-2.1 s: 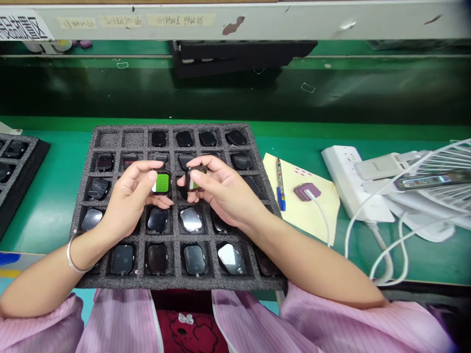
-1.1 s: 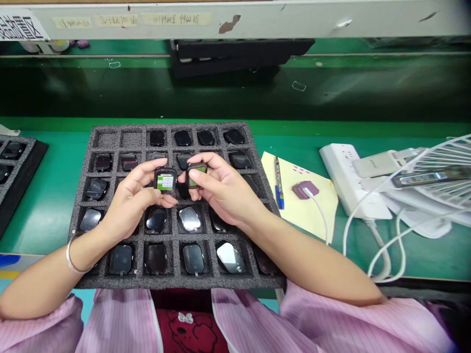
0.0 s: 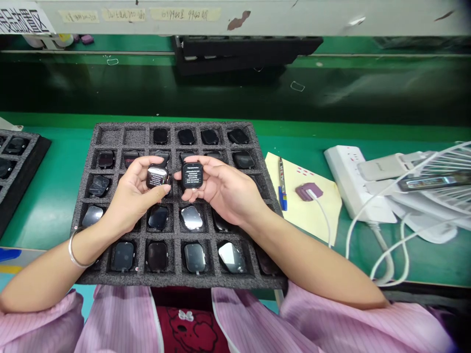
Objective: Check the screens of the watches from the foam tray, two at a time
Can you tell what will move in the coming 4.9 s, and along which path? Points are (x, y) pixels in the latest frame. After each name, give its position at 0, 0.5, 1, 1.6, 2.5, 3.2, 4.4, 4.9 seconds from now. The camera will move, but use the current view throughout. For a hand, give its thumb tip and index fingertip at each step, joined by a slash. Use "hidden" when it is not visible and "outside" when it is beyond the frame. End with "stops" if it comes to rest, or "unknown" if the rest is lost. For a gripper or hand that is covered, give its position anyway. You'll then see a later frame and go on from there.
black square smartwatch: (158, 176) (117, 143) (114, 140) (110, 137) stops
black square smartwatch: (192, 176) (158, 156) (130, 138) stops
black square smartwatch: (160, 135) (160, 135) hidden hidden (157, 174) (158, 180) stops
black square smartwatch: (185, 136) (185, 136) hidden hidden (178, 181) (184, 179) (188, 183) (190, 183)
left hand: (174, 189)/(161, 163) (131, 156)/(119, 138) (123, 138)/(117, 120) (166, 138)/(159, 132) (168, 182)/(165, 166) (166, 187)/(165, 168) (169, 189)/(167, 169) (168, 190)/(167, 169)
right hand: (198, 169)/(186, 160) (155, 172)/(149, 150) (132, 133)/(132, 115) (177, 136)/(185, 134) (179, 189)/(171, 172) (192, 188)/(170, 169) (197, 195)/(175, 173) (199, 194)/(176, 172)

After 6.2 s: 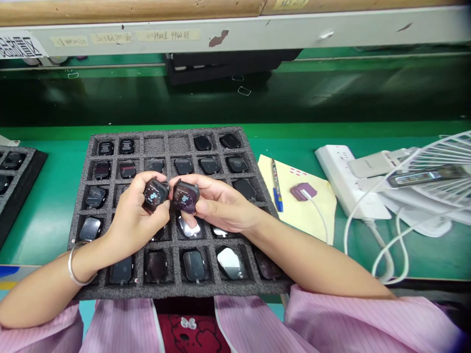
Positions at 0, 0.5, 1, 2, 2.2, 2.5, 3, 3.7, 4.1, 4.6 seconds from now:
black square smartwatch: (155, 194) (160, 183) (161, 183) (163, 187) (164, 188) (162, 185) (154, 185) stops
black square smartwatch: (185, 196) (188, 178) (186, 181) (185, 186) (185, 186) (186, 182) (187, 184) stops
left hand: (165, 200)/(162, 180) (168, 175)/(162, 168) (168, 182)/(162, 171) (173, 194)/(166, 177) (174, 193)/(166, 177) (171, 195)/(164, 173) (171, 193)/(161, 174) (168, 196)/(161, 179) stops
right hand: (195, 205)/(172, 183) (189, 162)/(179, 167) (181, 184)/(178, 167) (180, 196)/(178, 174) (179, 196)/(178, 175) (183, 196)/(179, 170) (183, 198)/(180, 172) (181, 199)/(178, 175) stops

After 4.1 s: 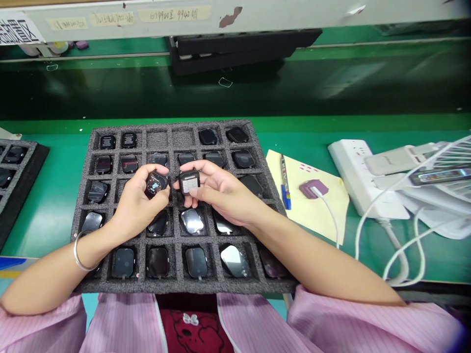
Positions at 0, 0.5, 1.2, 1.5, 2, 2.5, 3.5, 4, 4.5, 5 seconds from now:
black square smartwatch: (156, 184) (156, 184) (156, 185) (156, 185) (156, 184) (163, 176) (165, 182) (168, 181) (170, 184) (171, 185)
left hand: (170, 190)/(165, 173) (168, 191)/(164, 173) (168, 190)/(164, 173) (168, 191)/(164, 175) (171, 190)/(165, 172) (166, 169)/(162, 159) (174, 186)/(165, 170) (175, 196)/(167, 169) (171, 185)/(169, 171) (172, 189)/(171, 173)
right hand: (185, 196)/(181, 170) (185, 196)/(181, 171) (186, 195)/(181, 171) (187, 196)/(181, 171) (185, 195)/(181, 170) (187, 186)/(187, 161) (188, 191)/(186, 165) (188, 194)/(186, 164) (185, 184)/(186, 167) (187, 187)/(187, 169)

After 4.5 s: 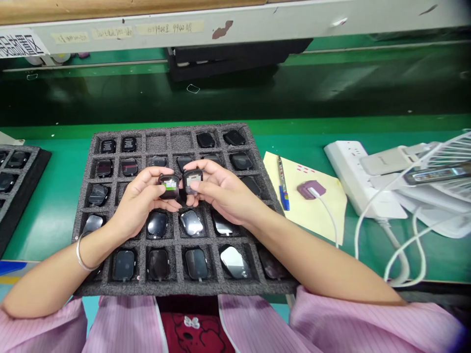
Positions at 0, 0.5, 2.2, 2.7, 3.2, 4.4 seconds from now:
black square smartwatch: (169, 186) (170, 187) hidden (161, 233) (164, 206) (150, 252)
black square smartwatch: (193, 180) (193, 182) hidden hidden (249, 244) (319, 262)

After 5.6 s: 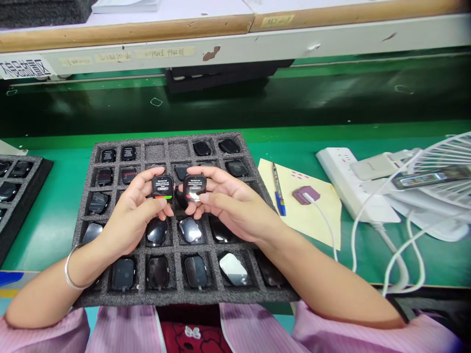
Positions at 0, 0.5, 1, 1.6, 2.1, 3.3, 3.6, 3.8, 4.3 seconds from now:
black square smartwatch: (163, 188) (164, 190) (167, 190) (173, 194) (172, 193) (170, 177) (170, 176) (171, 175) (189, 127)
black square smartwatch: (194, 188) (196, 189) (194, 188) (198, 191) (198, 190) (197, 177) (197, 176) (198, 175) (263, 126)
left hand: (172, 200)/(163, 172) (176, 203)/(166, 174) (179, 204)/(168, 174) (179, 202)/(176, 179) (179, 196)/(174, 179) (172, 192)/(171, 154) (174, 191)/(171, 151) (175, 191)/(172, 150) (196, 157)/(194, 61)
right hand: (194, 201)/(188, 173) (191, 204)/(188, 174) (191, 206)/(186, 174) (187, 196)/(189, 178) (190, 201)/(189, 177) (195, 191)/(192, 161) (196, 191)/(192, 160) (196, 190)/(191, 158) (249, 152)/(235, 79)

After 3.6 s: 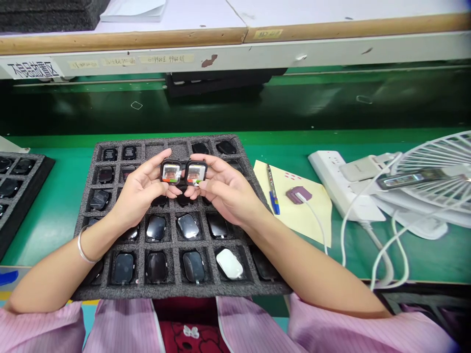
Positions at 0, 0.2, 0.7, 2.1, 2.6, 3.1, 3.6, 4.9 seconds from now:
black square smartwatch: (171, 173) (171, 172) (190, 122) (198, 106) (183, 92) (175, 127) (175, 145) (173, 87)
black square smartwatch: (196, 174) (197, 172) (254, 122) (252, 99) (224, 90) (211, 122) (208, 140) (215, 87)
left hand: (175, 187)/(171, 150) (175, 186)/(173, 148) (196, 148)/(196, 65) (202, 122)/(204, 57) (182, 100)/(184, 50) (176, 136)/(174, 94) (179, 152)/(175, 114) (173, 96)/(171, 48)
right hand: (195, 187)/(192, 159) (195, 186)/(191, 156) (242, 143)/(231, 82) (246, 131)/(241, 64) (224, 118)/(215, 63) (212, 148)/(202, 100) (208, 164)/(199, 120) (213, 118)/(206, 58)

